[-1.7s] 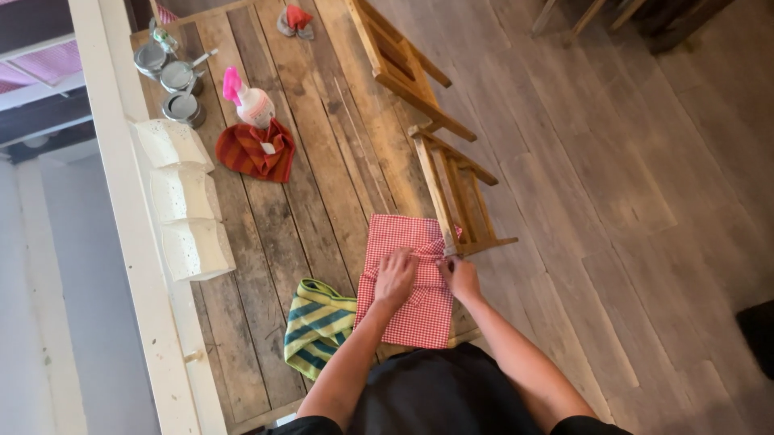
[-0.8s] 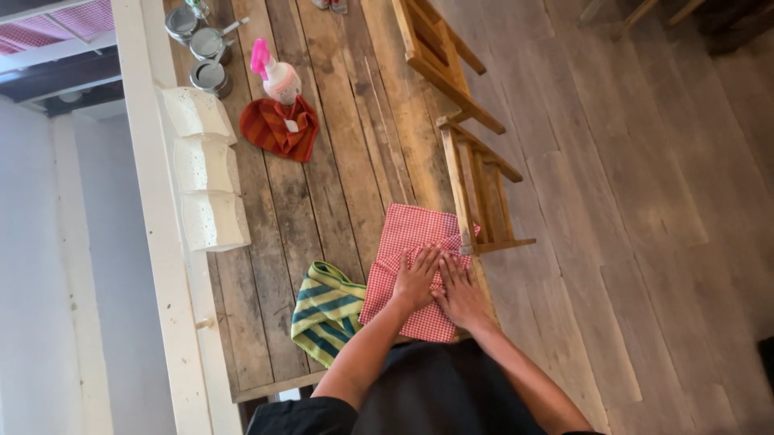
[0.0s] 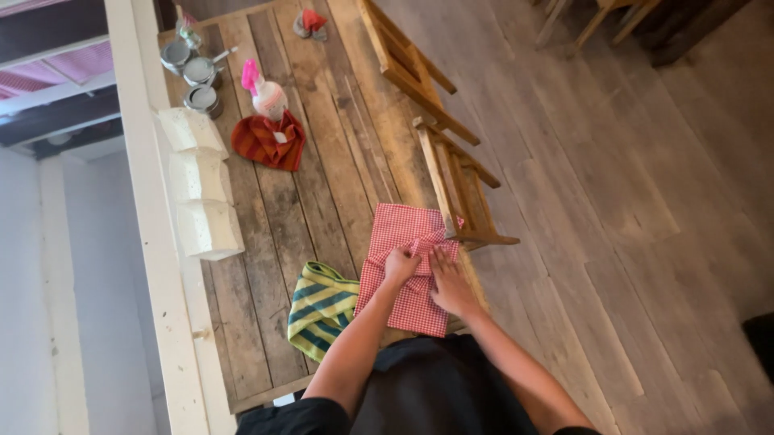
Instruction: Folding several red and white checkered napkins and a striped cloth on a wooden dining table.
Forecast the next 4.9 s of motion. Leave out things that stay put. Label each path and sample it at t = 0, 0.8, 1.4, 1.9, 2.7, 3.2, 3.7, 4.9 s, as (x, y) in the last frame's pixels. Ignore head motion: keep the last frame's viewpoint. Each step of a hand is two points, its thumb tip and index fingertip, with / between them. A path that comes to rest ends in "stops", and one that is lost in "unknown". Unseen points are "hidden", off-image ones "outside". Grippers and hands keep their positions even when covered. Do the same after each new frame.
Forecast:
red and white checkered napkin: (424, 259) (403, 293) (349, 302) (304, 267) (328, 279) (272, 293) (268, 305) (261, 298)
white plastic napkin holder: (210, 230) (210, 230) (210, 230) (210, 230) (267, 277) (279, 289) (279, 299) (274, 289)
left hand: (421, 256)/(410, 253) (389, 291)/(390, 272) (325, 299)/(318, 280) (271, 263)/(250, 232) (284, 299)/(277, 300) (288, 317)/(292, 314) (284, 329)/(292, 320) (288, 319)/(292, 313)
right hand: (429, 288)/(430, 249) (423, 299)/(420, 292) (367, 300)/(361, 297) (321, 265)/(316, 261) (342, 281)/(341, 278) (301, 286)/(282, 281) (287, 292)/(277, 293) (278, 288)/(272, 284)

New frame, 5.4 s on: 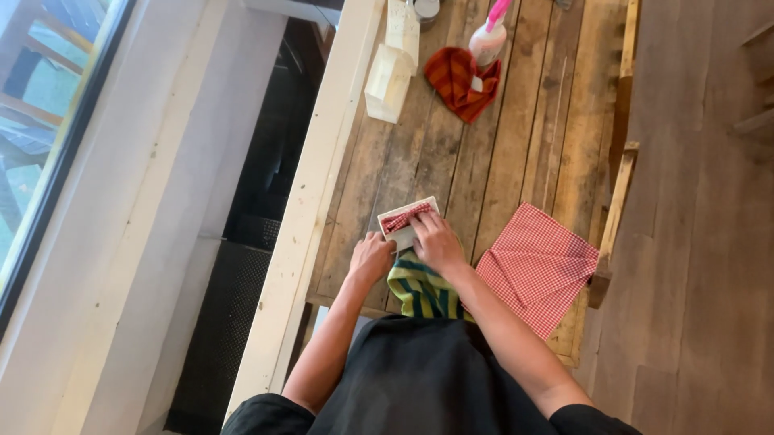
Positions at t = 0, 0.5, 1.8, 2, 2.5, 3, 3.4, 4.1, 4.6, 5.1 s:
red and white checkered napkin: (405, 219) (398, 222) (424, 225) stops
red and white checkered napkin: (536, 268) (536, 268) (520, 269) (525, 267) (552, 248) (561, 238) (539, 232) (554, 226) (567, 240) (567, 248)
white plastic napkin holder: (408, 225) (402, 226) (426, 232) stops
left hand: (391, 253)/(393, 251) (386, 254)/(390, 240) (474, 295)/(481, 288) (498, 279)/(503, 267) (552, 240)/(559, 224) (553, 243)/(559, 240) (436, 165)/(440, 175) (523, 222)/(521, 218) (568, 248)/(561, 239) (572, 253)/(569, 243)
right hand: (413, 240)/(412, 217) (404, 248)/(404, 214) (513, 305)/(525, 276) (536, 277)/(524, 265) (569, 272)/(591, 261) (568, 254)/(568, 252) (656, 194)/(642, 192) (590, 228)/(577, 227) (573, 253)/(580, 248) (572, 252)/(587, 248)

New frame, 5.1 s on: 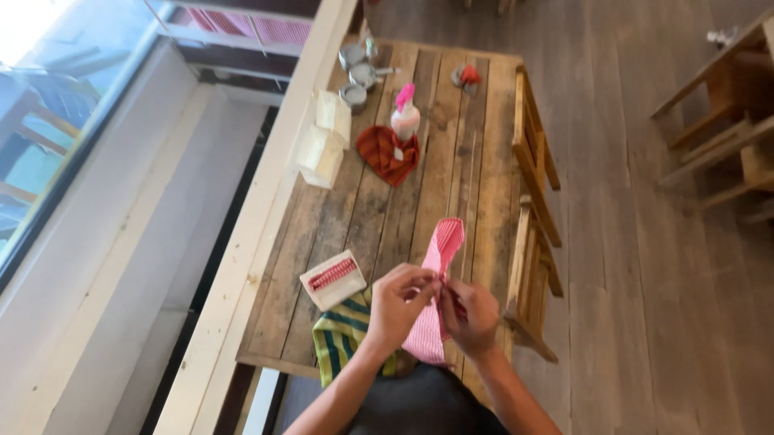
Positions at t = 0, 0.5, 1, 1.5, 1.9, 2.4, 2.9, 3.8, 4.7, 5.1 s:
red and white checkered napkin: (437, 280) (438, 273) (446, 268) (409, 279) (428, 277) (446, 248) (425, 309) (431, 318) (432, 293) (431, 302)
left hand: (438, 285)/(436, 276) (440, 291)/(435, 279) (417, 277)/(417, 274) (353, 249)/(357, 247) (371, 230)/(371, 226) (386, 241)/(393, 238) (374, 354)/(374, 349) (411, 267)/(404, 259) (411, 245)/(404, 228) (408, 247)/(402, 229)
right hand: (442, 285)/(448, 279) (438, 291)/(443, 285) (421, 308)/(423, 281) (462, 292)/(467, 283) (485, 262)/(491, 245) (500, 288)/(497, 283) (445, 384)/(447, 376) (448, 308)/(464, 285) (440, 285)/(447, 264) (439, 290)/(447, 267)

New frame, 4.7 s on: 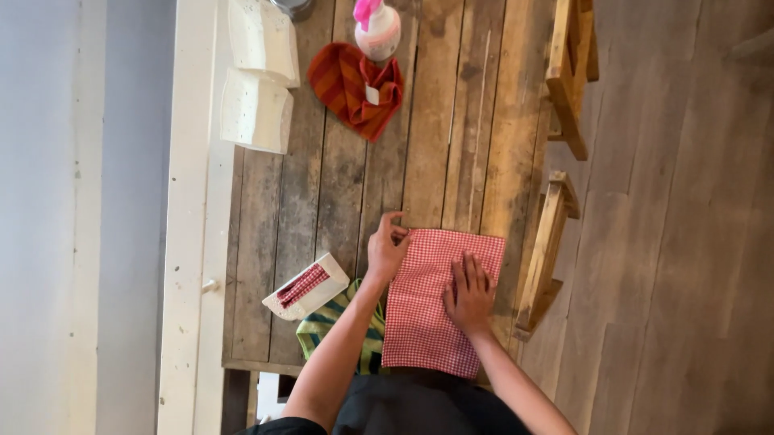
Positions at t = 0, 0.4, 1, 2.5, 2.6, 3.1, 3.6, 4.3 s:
red and white checkered napkin: (438, 301) (437, 310) (444, 308) (439, 325) (438, 326) (417, 319) (428, 304) (428, 297)
left hand: (410, 237)/(401, 215) (407, 240)/(397, 217) (427, 302)/(416, 269) (384, 378)/(391, 371) (387, 376)/(393, 370) (369, 333)/(369, 335) (382, 321)/(373, 297) (378, 306)/(377, 278)
right hand: (447, 283)/(456, 258) (446, 291)/(456, 266) (464, 276)/(490, 250) (465, 383)/(468, 364) (455, 393)/(463, 365) (445, 400)/(456, 355) (460, 328)/(463, 331) (476, 300)/(475, 284)

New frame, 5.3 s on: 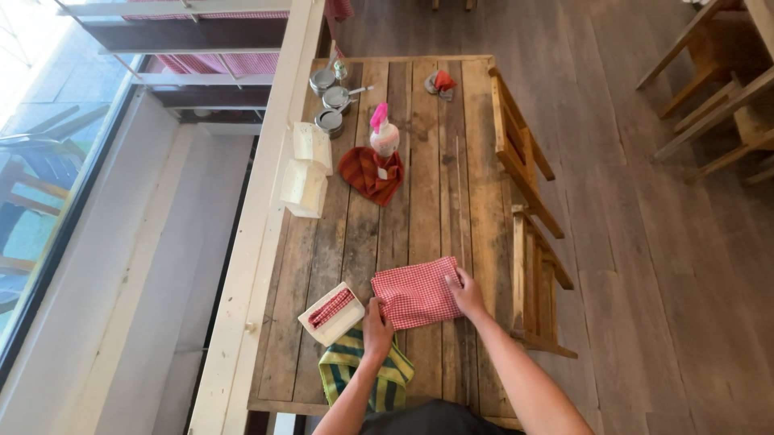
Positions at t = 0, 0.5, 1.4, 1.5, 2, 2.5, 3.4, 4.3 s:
red and white checkered napkin: (417, 292) (440, 328) (451, 321) (448, 319) (447, 321) (450, 320) (442, 317) (457, 360)
left hand: (384, 316)/(383, 301) (394, 330)/(388, 305) (431, 351)/(436, 322) (435, 348)/(439, 317) (437, 350)/(439, 318) (438, 348)/(438, 316) (457, 363)/(470, 344) (416, 324)/(418, 319)
right hand: (446, 273)/(453, 266) (480, 318)/(481, 321) (471, 334)/(501, 309) (462, 338)/(487, 309) (459, 335)/(480, 305) (471, 360)/(486, 330) (477, 381)/(480, 360) (499, 328)/(471, 330)

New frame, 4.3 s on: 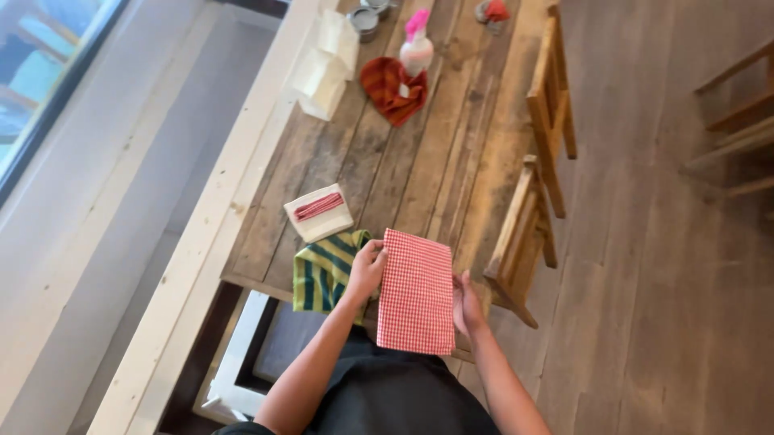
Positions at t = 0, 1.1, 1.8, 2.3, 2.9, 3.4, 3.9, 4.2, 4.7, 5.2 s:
red and white checkered napkin: (416, 292) (407, 267) (404, 280) (414, 276) (412, 273) (412, 272) (409, 273) (412, 268) (401, 263) (403, 260)
left hand: (387, 249)/(390, 247) (366, 287)/(373, 280) (379, 286)/(378, 274) (389, 282)/(383, 255) (388, 279)/(381, 255) (390, 278)/(380, 255) (393, 289)/(391, 252) (401, 287)/(408, 256) (401, 275)/(398, 239) (402, 270)/(400, 236)
right hand: (464, 275)/(438, 272) (424, 305)/(429, 291) (434, 294)/(434, 291) (446, 268)/(442, 276) (440, 258)/(443, 271) (442, 261)/(449, 250) (439, 255)/(447, 250) (389, 272)/(401, 244) (396, 275)/(413, 247) (400, 269)/(414, 243)

